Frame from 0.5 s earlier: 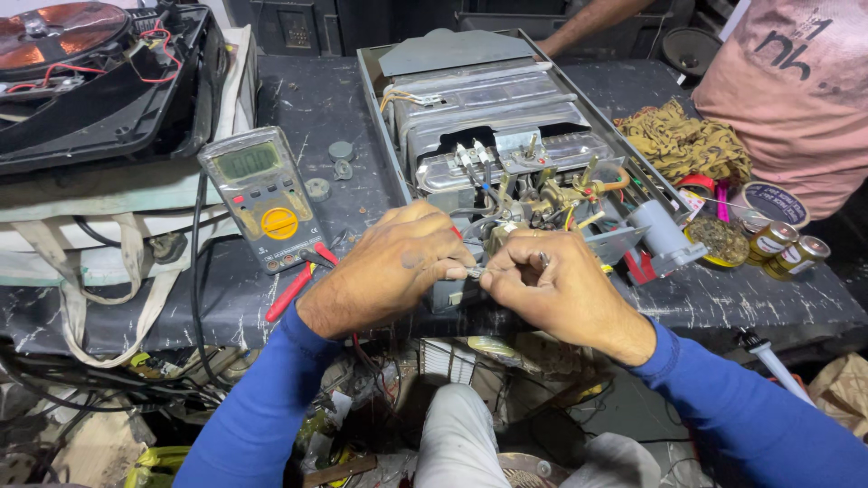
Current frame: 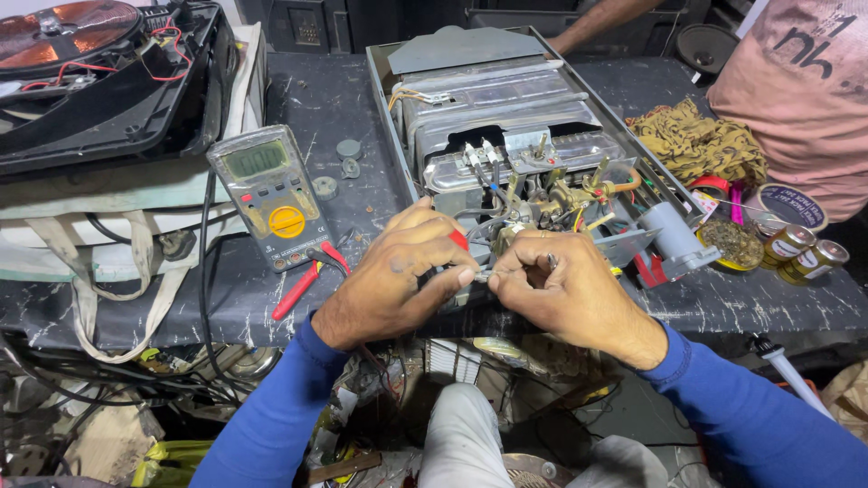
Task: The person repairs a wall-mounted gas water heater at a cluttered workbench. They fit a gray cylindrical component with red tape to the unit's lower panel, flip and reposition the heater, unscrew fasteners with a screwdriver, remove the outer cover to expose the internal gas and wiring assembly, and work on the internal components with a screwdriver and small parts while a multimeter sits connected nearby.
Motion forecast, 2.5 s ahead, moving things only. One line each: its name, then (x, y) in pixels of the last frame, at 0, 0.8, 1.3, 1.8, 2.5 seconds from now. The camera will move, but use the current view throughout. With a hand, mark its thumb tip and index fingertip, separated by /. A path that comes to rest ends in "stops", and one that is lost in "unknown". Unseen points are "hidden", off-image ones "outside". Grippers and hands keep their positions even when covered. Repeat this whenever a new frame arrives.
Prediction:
red-handled screwdriver: hidden (609, 445) (581, 447) (679, 289) (677, 295)
left hand: (473, 282)/(469, 272) (454, 283)/(452, 274) stops
right hand: (497, 285)/(509, 287) (606, 297)/(567, 334) (589, 405)/(581, 371) (552, 306)/(515, 269) (541, 307)/(503, 266)

